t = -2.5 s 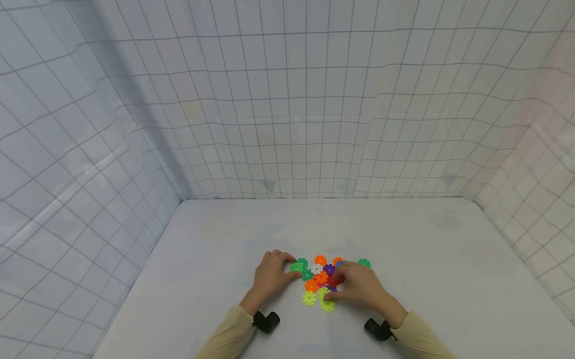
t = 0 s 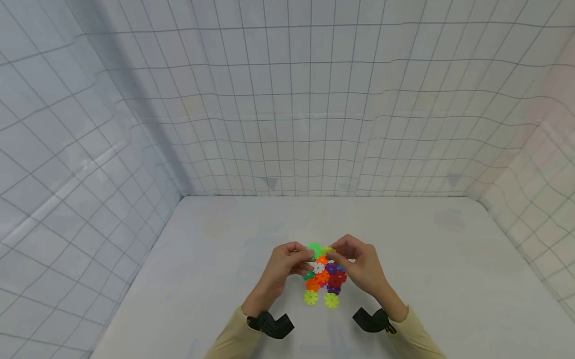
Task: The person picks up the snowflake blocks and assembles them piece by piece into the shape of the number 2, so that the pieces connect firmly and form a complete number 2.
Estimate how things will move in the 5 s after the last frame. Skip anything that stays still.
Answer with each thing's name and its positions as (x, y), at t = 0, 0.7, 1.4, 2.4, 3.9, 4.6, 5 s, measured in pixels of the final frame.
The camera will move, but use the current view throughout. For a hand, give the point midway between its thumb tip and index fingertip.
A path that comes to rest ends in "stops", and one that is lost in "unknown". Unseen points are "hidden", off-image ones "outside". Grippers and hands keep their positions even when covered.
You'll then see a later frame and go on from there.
light green snowflake block: (314, 250) (314, 254) (312, 251) hidden hidden hidden (304, 258)
yellow snowflake block: (328, 251) (326, 253) (322, 250) (312, 248) (317, 254) (320, 259) (321, 261)
yellow snowflake block: (332, 301) (332, 301) (332, 301) (330, 300) (333, 253) (332, 262) (332, 263)
right hand: (321, 256) (319, 259) (317, 253) (319, 297) (324, 251) (324, 259) (323, 261)

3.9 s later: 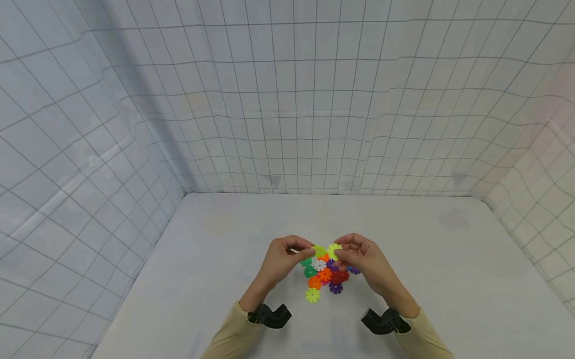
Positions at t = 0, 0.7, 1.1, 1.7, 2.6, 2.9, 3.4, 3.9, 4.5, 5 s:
light green snowflake block: hidden hidden (306, 256) (306, 255) (304, 255) (298, 250) stops
yellow snowflake block: (319, 252) (322, 257) (323, 260) (324, 260) (316, 253) (310, 245) stops
yellow snowflake block: (335, 251) (334, 260) (334, 262) (334, 263) (327, 254) (321, 244) stops
yellow snowflake block: (313, 295) (313, 295) (313, 295) (313, 295) (313, 295) (313, 295) (310, 300) (310, 290) (334, 246) (330, 247)
right hand: (327, 249) (326, 257) (325, 259) (325, 259) (323, 249) (312, 271) (303, 300) (304, 288) (328, 249) (326, 252)

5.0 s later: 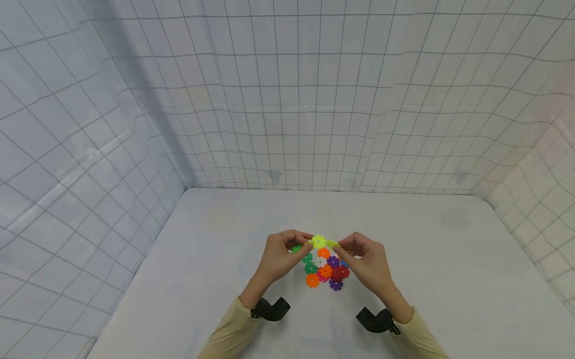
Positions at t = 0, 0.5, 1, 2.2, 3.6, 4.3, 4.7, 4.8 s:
light green snowflake block: (296, 248) (300, 250) (294, 246) hidden (296, 246) (303, 243) (319, 224) (322, 219)
yellow snowflake block: (309, 241) (313, 243) (308, 237) (311, 244) (311, 243) (315, 245) (330, 227) (333, 225)
yellow snowflake block: (318, 241) (322, 243) (318, 238) (320, 240) (321, 244) (326, 247) (340, 232) (343, 230)
yellow snowflake block: (332, 244) (333, 245) (334, 242) (334, 246) (331, 250) (330, 256) (347, 243) (350, 241)
left hand: (302, 247) (305, 249) (300, 242) (301, 244) (304, 247) (304, 242) (305, 249) (313, 269)
right hand: (327, 250) (325, 252) (328, 248) (329, 243) (324, 251) (322, 257) (335, 243) (339, 239)

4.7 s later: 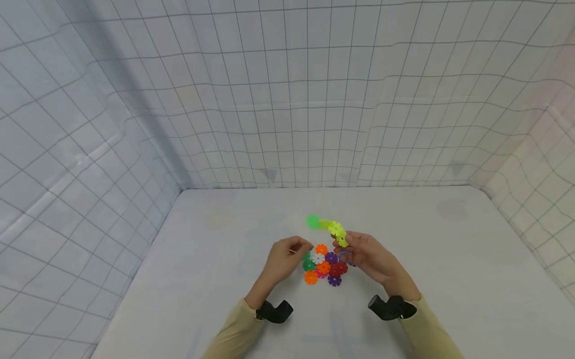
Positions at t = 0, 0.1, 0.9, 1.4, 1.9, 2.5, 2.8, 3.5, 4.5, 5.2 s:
light green snowflake block: (314, 221) (317, 216) (324, 210) (326, 206) (330, 208) (328, 212) (326, 215) (306, 214) stops
yellow snowflake block: (325, 224) (328, 221) (335, 217) (335, 214) (336, 219) (333, 223) (332, 225) (314, 220) (321, 215) (318, 215)
yellow snowflake block: (335, 228) (338, 226) (343, 224) (341, 224) (340, 230) (337, 234) (335, 236) (323, 227) (331, 218) (329, 215)
yellow snowflake block: (341, 239) (345, 237) (346, 236) (344, 236) (337, 242) (334, 246) (332, 248) (325, 239) (337, 227) (338, 223)
orange snowflake block: (311, 277) (311, 277) (310, 278) (331, 262) (332, 258) (330, 259) (327, 259) (325, 251) (342, 237) (343, 232)
left hand: (302, 247) (310, 267) (304, 279) (321, 264) (320, 261) (320, 262) (318, 260) (312, 253) (302, 253) (299, 263)
right hand: (330, 240) (334, 236) (335, 233) (333, 234) (326, 240) (324, 246) (323, 250) (323, 245) (335, 235) (335, 229)

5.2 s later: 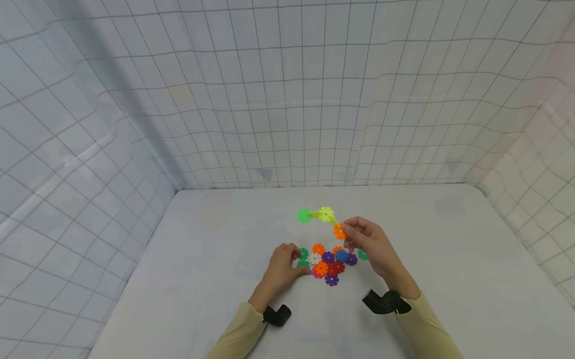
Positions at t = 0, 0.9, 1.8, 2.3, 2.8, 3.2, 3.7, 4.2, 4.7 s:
light green snowflake block: (305, 215) (300, 218) (300, 219) (299, 219) (297, 221) (299, 216) (296, 219) (299, 217) (298, 227)
yellow snowflake block: (315, 214) (310, 217) (310, 220) (308, 220) (307, 223) (308, 218) (306, 220) (310, 217) (309, 223)
yellow snowflake block: (326, 214) (322, 217) (319, 221) stops
yellow snowflake block: (335, 222) (329, 225) (324, 231) (323, 232) (322, 234) (321, 232) (322, 232) (328, 225) (330, 226)
orange snowflake block: (341, 231) (335, 234) (328, 239) (328, 241) (326, 244) (324, 243) (326, 242) (334, 234) (337, 234)
dark green snowflake block: (303, 264) (312, 245) (323, 250) (323, 253) (322, 255) (319, 253) (324, 254) (335, 247) (341, 248)
left hand: (297, 263) (306, 246) (313, 256) (314, 259) (315, 260) (312, 257) (316, 259) (307, 253) (297, 251)
right hand: (333, 229) (328, 232) (324, 240) (323, 243) (323, 246) (320, 247) (322, 243) (329, 235) (329, 233)

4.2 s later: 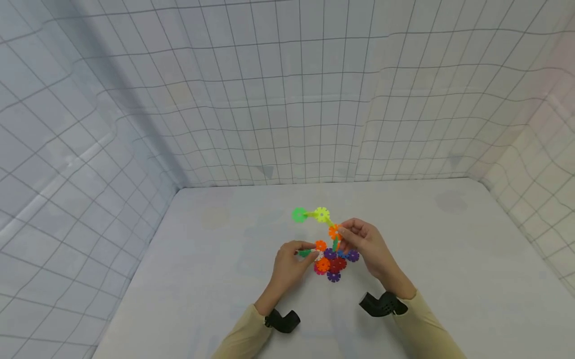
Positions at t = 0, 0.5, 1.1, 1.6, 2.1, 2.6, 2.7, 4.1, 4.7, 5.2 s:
light green snowflake block: (300, 214) (298, 225) (305, 223) (308, 222) (311, 221) (303, 216) (302, 212) (311, 198) (309, 200) (304, 203)
yellow snowflake block: (311, 214) (310, 221) (315, 219) (318, 218) (320, 218) (314, 213) (314, 211) (321, 203) (319, 204) (315, 206)
yellow snowflake block: (322, 214) (320, 219) (323, 217) (325, 216) (327, 216) (323, 213) (325, 211) (332, 207) (330, 209) (326, 210)
dark green snowflake block: (336, 244) (342, 245) (348, 244) (350, 244) (352, 243) (342, 245) (340, 244) (332, 241) stops
dark green snowflake block: (305, 252) (305, 250) (300, 252) (318, 258) (322, 258) (332, 264) (332, 262) (325, 252) stops
left hand: (309, 250) (299, 249) (294, 250) (307, 256) (310, 259) (320, 264) (320, 263) (312, 255) stops

